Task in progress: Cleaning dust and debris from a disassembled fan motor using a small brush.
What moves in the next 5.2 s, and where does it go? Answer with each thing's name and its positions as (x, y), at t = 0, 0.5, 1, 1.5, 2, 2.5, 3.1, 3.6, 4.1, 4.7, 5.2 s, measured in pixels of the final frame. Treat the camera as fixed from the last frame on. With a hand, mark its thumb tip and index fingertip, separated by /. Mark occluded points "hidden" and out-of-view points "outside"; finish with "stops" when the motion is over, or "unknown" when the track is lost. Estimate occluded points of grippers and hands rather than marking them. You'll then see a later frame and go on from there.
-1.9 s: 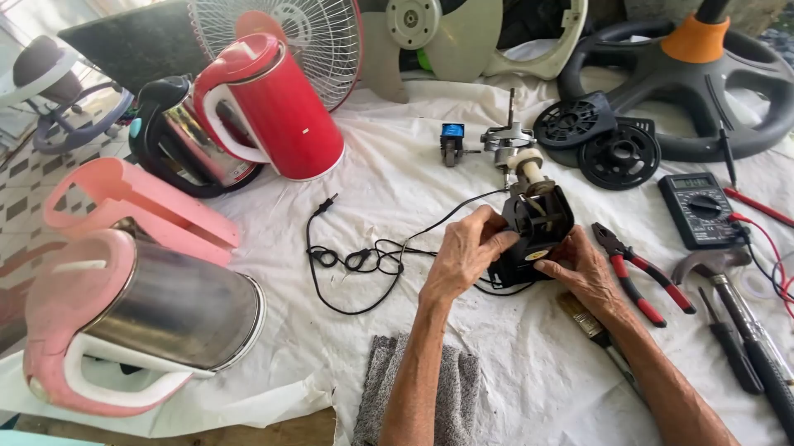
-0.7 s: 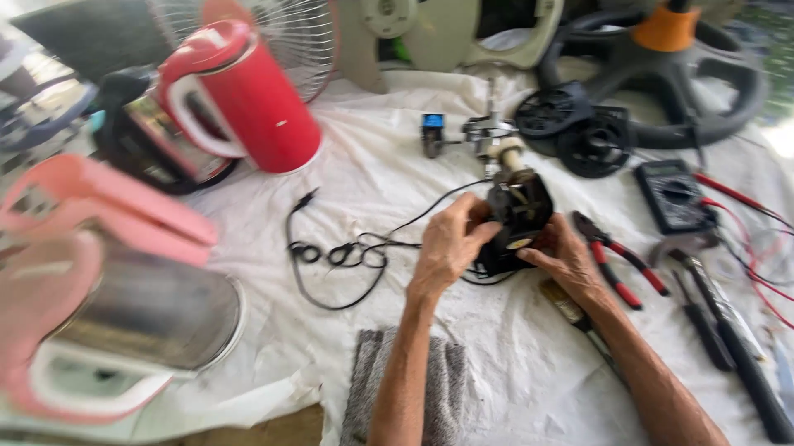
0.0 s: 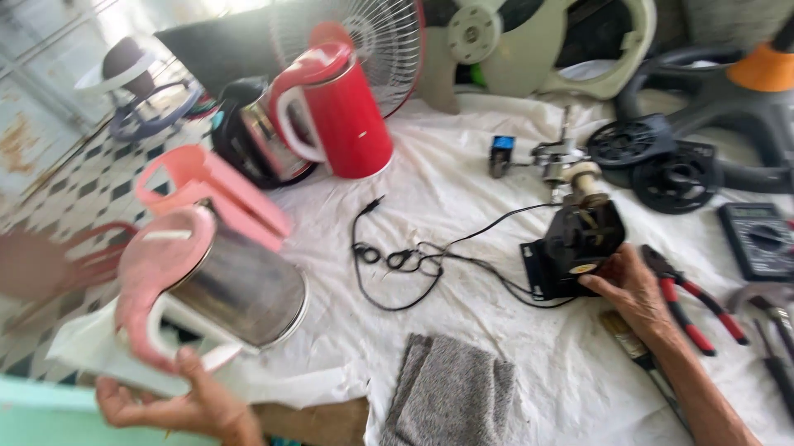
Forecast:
steel kettle with pink lid and handle: (213, 287) (234, 277) (256, 265) (280, 253) (246, 283) (264, 276) stops

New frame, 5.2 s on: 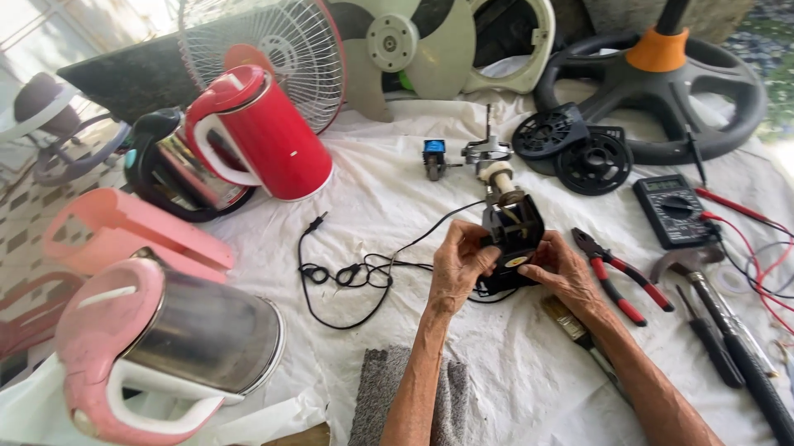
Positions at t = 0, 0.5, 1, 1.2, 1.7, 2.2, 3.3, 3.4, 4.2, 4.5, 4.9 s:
left hand: (495, 245)/(483, 234) (494, 245)/(484, 234) (493, 248)/(482, 229) (494, 249)/(481, 232) (487, 244)/(483, 239) (482, 236)/(482, 241) (497, 253)/(484, 231) (493, 248)/(483, 239) (469, 242)/(463, 248) (406, 352)/(390, 330) (395, 375)/(393, 359)

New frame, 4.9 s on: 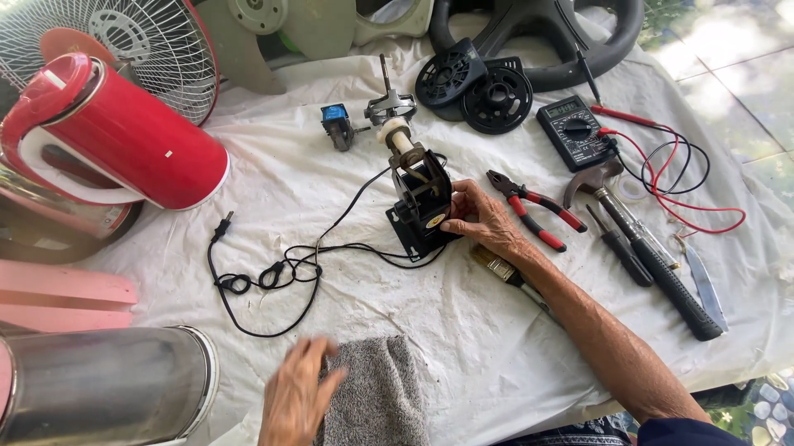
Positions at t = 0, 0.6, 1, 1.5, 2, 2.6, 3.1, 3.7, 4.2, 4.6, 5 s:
black fan motor bracket assembly with cord: (422, 202) (426, 201) (426, 201) (427, 201) (427, 198) (420, 192) stops
left hand: (344, 367)/(337, 351) (418, 210)/(405, 198) (418, 213)/(407, 201) (411, 217)/(399, 196) (410, 218)/(396, 200) (399, 210)/(388, 188) (403, 203)/(389, 184) (398, 198)/(387, 182) (402, 200)/(388, 182) (400, 198)/(389, 180) (399, 192)/(391, 179)
right hand: (442, 226)/(445, 197) (440, 226)/(444, 193) (441, 225)/(446, 194) (441, 226)/(445, 194) (440, 224)/(447, 194) (436, 211)/(442, 182) (435, 209)/(442, 179) (435, 209)/(441, 179) (434, 210)/(440, 179) (435, 206)/(442, 178) (435, 204)/(445, 174)

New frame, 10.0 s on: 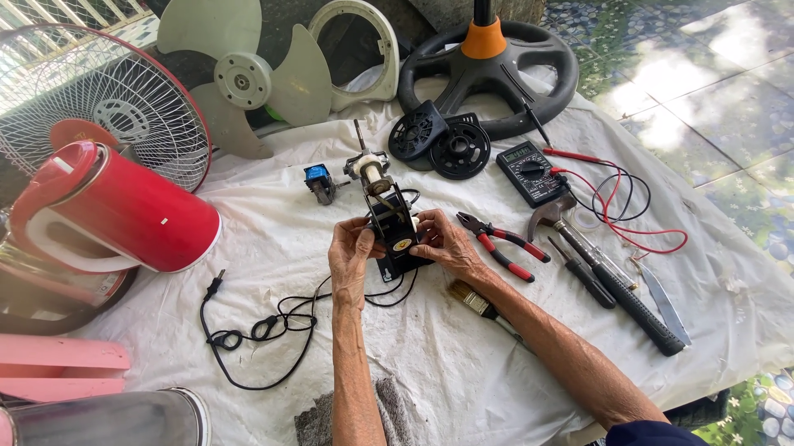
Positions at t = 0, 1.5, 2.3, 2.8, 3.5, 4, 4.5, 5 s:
small paintbrush with black handle: (489, 312) (489, 312) (489, 312) (489, 312) (489, 312) (494, 317) (481, 292) (416, 237)
left hand: (371, 230)/(368, 224) (367, 230)/(369, 225) (372, 239)/(371, 237) (374, 240)/(373, 238) (369, 241)/(366, 227) (374, 238)/(366, 227) (370, 242)/(369, 232) (401, 250)/(367, 214)
right hand: (409, 248)/(416, 218) (408, 248)/(416, 219) (352, 350)/(353, 328) (352, 379)/(350, 364) (421, 236)/(421, 222) (474, 318)/(477, 290) (497, 303)/(483, 287) (434, 255)/(420, 241)

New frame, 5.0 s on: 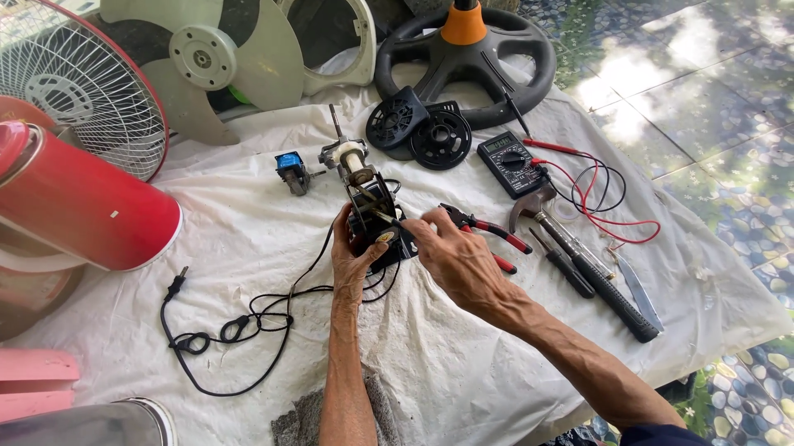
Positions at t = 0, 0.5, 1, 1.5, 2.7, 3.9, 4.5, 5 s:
black fan motor bracket assembly with cord: (375, 218) (374, 218) (378, 220) (372, 222) (326, 218) (361, 225) (372, 229) (337, 223)
small paintbrush with black handle: (404, 227) (402, 247) (453, 200) (453, 204) (415, 224) (448, 220) (450, 212) (456, 204)
left hand: (387, 241)/(349, 203) (389, 241)/(351, 203) (390, 242)/(352, 205) (389, 240)/(354, 209) (333, 242)/(323, 228) (376, 243)/(348, 212) (408, 244)/(347, 231) (345, 234)/(324, 227)
right hand: (424, 246)/(409, 231) (399, 254)/(386, 237) (490, 183)/(475, 188) (469, 195)/(458, 194) (437, 228)/(423, 228) (466, 209)/(451, 219) (461, 210)/(449, 213) (481, 196)/(464, 200)

